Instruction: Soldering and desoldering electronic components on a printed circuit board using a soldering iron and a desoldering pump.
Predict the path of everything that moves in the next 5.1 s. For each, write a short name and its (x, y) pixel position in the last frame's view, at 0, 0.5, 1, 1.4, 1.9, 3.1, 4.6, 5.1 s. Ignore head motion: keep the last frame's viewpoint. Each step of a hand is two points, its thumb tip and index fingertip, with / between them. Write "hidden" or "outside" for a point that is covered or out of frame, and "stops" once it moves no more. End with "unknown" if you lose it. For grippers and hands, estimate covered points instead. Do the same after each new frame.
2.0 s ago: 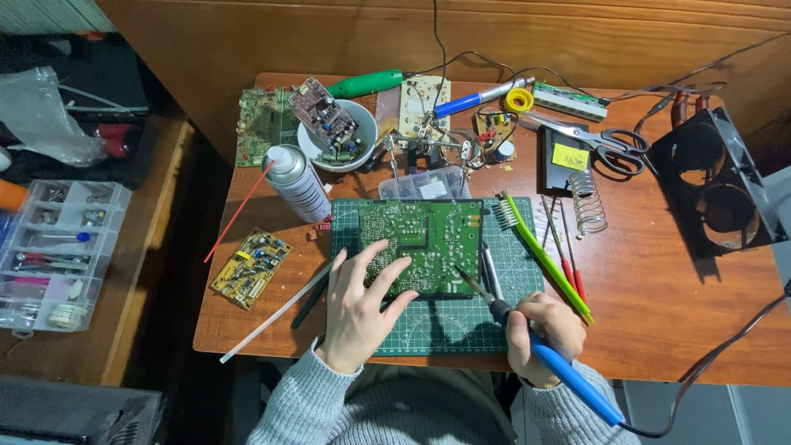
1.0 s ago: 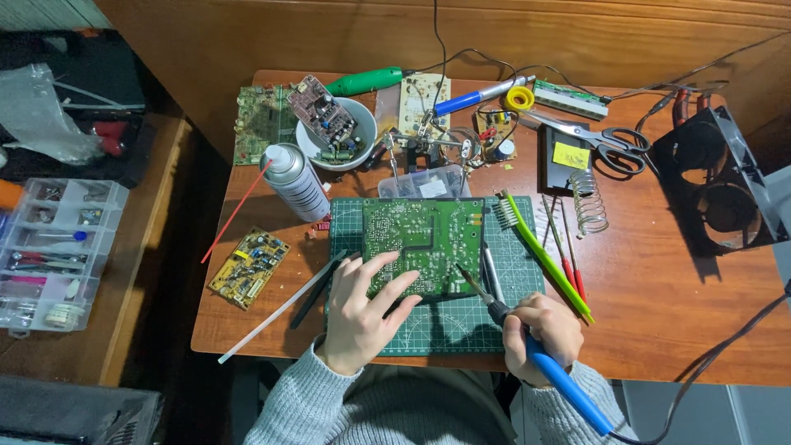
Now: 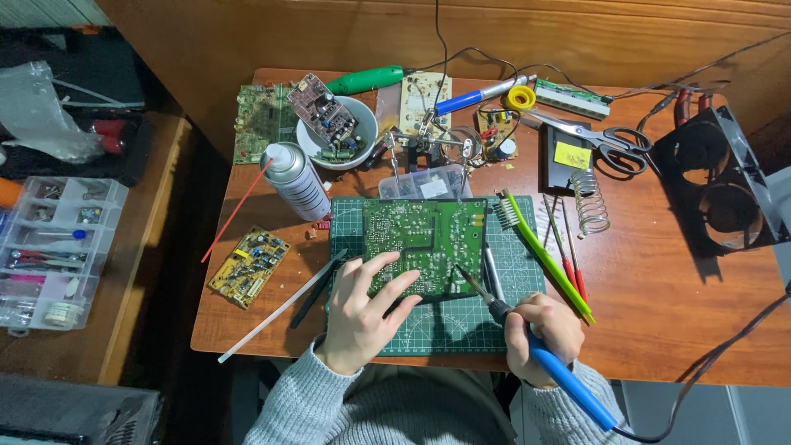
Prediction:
large green circuit board: (423, 247) (418, 246) (418, 247) (416, 248) (417, 250) (401, 273) (418, 282) (419, 282)
blue-handled soldering iron: (539, 350) (540, 349) (543, 352) (546, 354) (546, 353) (542, 353) (528, 367) (533, 369)
left hand: (416, 291)/(413, 273) (419, 289)/(410, 267) (417, 288)/(406, 261) (414, 282)/(396, 252) (402, 288)/(365, 242) (392, 305)/(372, 265) (433, 326)/(423, 257) (432, 325)/(422, 257)
right hand: (512, 313)/(516, 324) (512, 313)/(515, 324) (517, 316)/(516, 325) (521, 317)/(519, 327) (522, 317)/(520, 327) (513, 317)/(514, 330) (502, 338)/(500, 349) (508, 336)/(507, 347)

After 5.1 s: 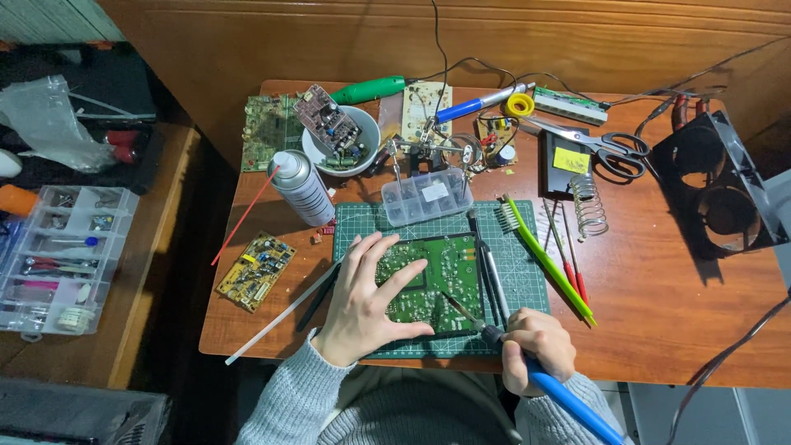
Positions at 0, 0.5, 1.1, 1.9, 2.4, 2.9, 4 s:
large green circuit board: (420, 286) (420, 285) (406, 295) (414, 279) (415, 281) (418, 282) (412, 242)
blue-handled soldering iron: (534, 371) (539, 371) (550, 357) (605, 291) (593, 256) stops
left hand: (433, 329)/(423, 261) (434, 328)/(423, 262) (408, 298)/(400, 253) (416, 303)/(409, 256) (427, 315)/(422, 257) (426, 335)/(448, 258) (338, 285)/(332, 265)
right hand: (508, 338)/(507, 349) (518, 341)/(513, 348) (508, 347)/(513, 327) (592, 280)/(603, 256) (556, 292)/(620, 253) (503, 315)/(506, 299) (509, 284)/(518, 286)

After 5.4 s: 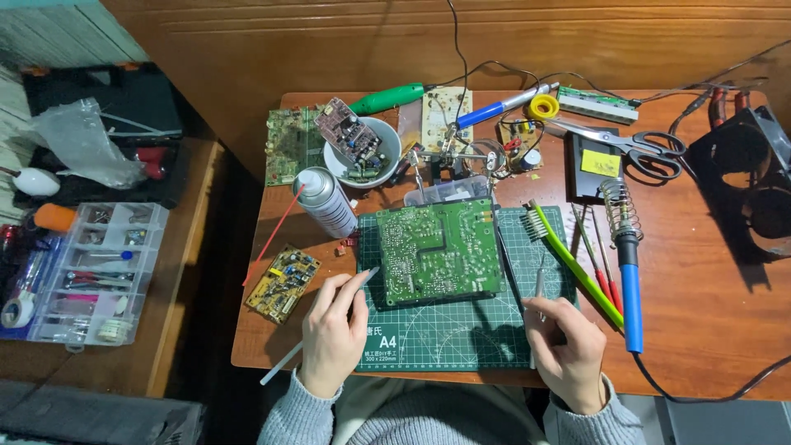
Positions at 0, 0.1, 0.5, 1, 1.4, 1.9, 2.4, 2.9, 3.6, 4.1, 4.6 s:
silver craft knife: (538, 309) (535, 311) (507, 318) (531, 371) (518, 381) (504, 387) (506, 390) (504, 392) (492, 388) (494, 390) (499, 391)
translucent hot glue stick: (319, 326) (319, 324) (315, 328) (387, 353) (390, 355) (388, 356) (389, 354) (390, 355) (388, 368) (389, 364) (390, 362)
left hand: (359, 294)/(366, 274) (348, 299)/(364, 266) (362, 295)/(362, 272) (450, 337)/(445, 332) (449, 336)/(458, 328) (452, 338)/(455, 330) (454, 337)/(456, 336) (452, 338)/(458, 339) (455, 342)/(443, 353) (454, 340)/(448, 345) (456, 345)/(453, 339)
right hand: (528, 315)/(525, 302) (529, 313)/(526, 303) (520, 321)/(509, 308) (534, 370)/(507, 337) (496, 354)/(487, 350) (482, 363)/(497, 378) (484, 365)/(497, 380) (484, 366)/(499, 385) (477, 364)/(493, 384) stops

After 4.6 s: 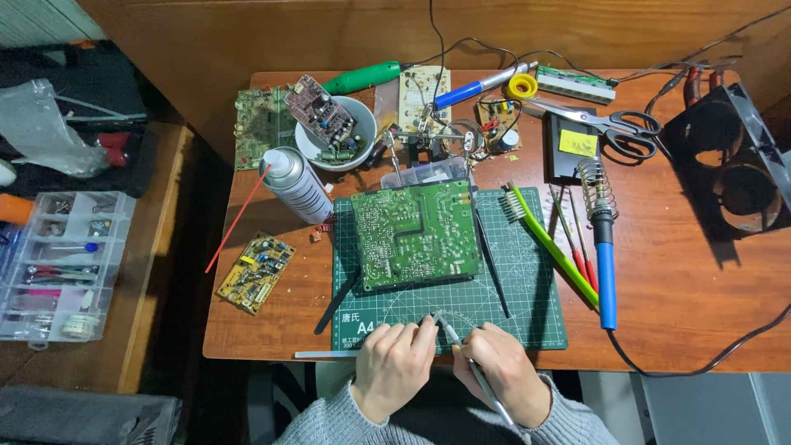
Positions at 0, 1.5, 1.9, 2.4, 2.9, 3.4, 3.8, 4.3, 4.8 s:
silver craft knife: (477, 373) (490, 355) (500, 362) (493, 371) (469, 375) (469, 375) (473, 375) (465, 369) (478, 370)
left hand: (435, 330)/(432, 323) (430, 324)/(423, 323) (431, 326)/(426, 328) (429, 327)/(426, 320) (433, 328)/(420, 337) (435, 329)/(421, 332) (434, 332)/(426, 325) (427, 331)/(427, 325) (434, 328)/(421, 337)
right hand: (458, 345)/(473, 365) (470, 329)/(481, 341) (480, 331)/(496, 357) (467, 346)/(479, 359) (448, 349)/(461, 363) (451, 351)/(462, 367) (453, 348)/(468, 367) (449, 340)/(465, 360) (455, 340)/(465, 352)

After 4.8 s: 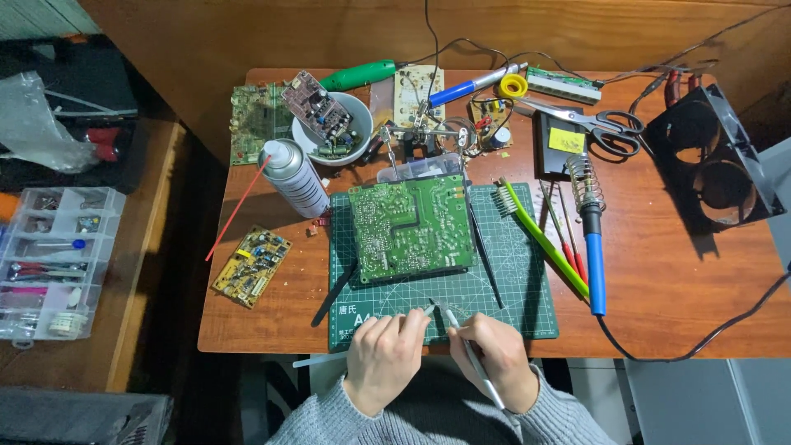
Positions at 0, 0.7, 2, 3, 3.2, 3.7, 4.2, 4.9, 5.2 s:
silver craft knife: (473, 358) (484, 347) (476, 354) (474, 349) (471, 345) (469, 339) (463, 345) (459, 352) (467, 355)
translucent hot glue stick: (365, 346) (363, 343) (359, 342) (354, 336) (352, 333) (350, 337) (349, 333) (334, 325) (328, 323)
left hand: (430, 319)/(417, 328) (425, 316)/(415, 318) (421, 313)/(410, 323) (418, 312)/(408, 319) (408, 312)/(410, 308) (415, 308)/(407, 307) (416, 310)/(408, 308) (402, 307)/(399, 299) (385, 303)/(391, 294)
right hand: (450, 331)/(461, 342) (459, 322)/(471, 330) (448, 332)/(466, 346) (447, 328)/(466, 343) (446, 325)/(467, 342) (441, 320)/(467, 332) (435, 315)/(457, 337) (436, 326)/(451, 341) (443, 332)/(457, 344)

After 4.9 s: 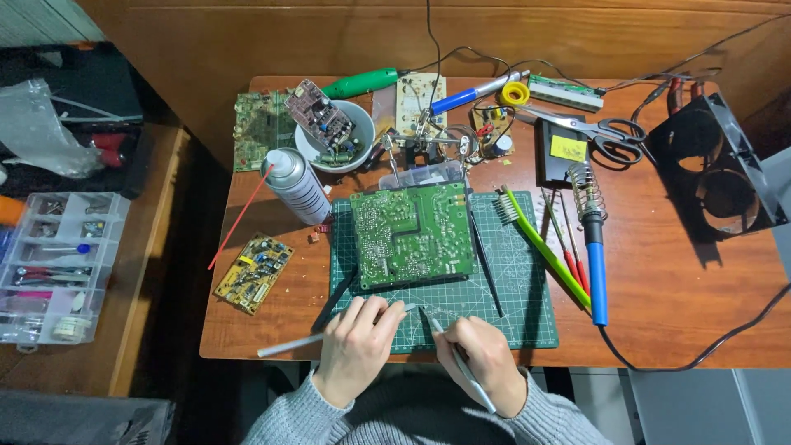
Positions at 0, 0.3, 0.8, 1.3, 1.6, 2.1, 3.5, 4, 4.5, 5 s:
blue-handled soldering iron: (595, 244) (595, 244) (595, 244) (595, 244) (595, 244) (595, 244) (578, 332) (541, 280) (525, 271) (537, 259)
silver craft knife: (460, 361) (467, 364) (475, 354) (517, 342) (531, 308) (510, 275) (503, 280) stops
translucent hot glue stick: (335, 333) (329, 331) (316, 334) (316, 333) (318, 332) (315, 332) (377, 302) stops
left hand: (403, 314)/(400, 307) (385, 311)/(392, 302) (366, 304)/(364, 291) (342, 291)/(337, 280) (328, 292)/(323, 284) (346, 329)/(350, 313) (389, 317)/(401, 302) (399, 248)/(418, 233) (395, 242)/(417, 228) (396, 240)/(418, 227)
right hand: (437, 334)/(451, 349) (443, 340)/(457, 353) (451, 340)/(455, 335) (494, 327)/(500, 319) (516, 303)/(514, 289) (541, 295)/(504, 269) (579, 342)/(567, 286) (539, 270)/(513, 251) (501, 263)/(506, 248) (508, 240)/(525, 248)

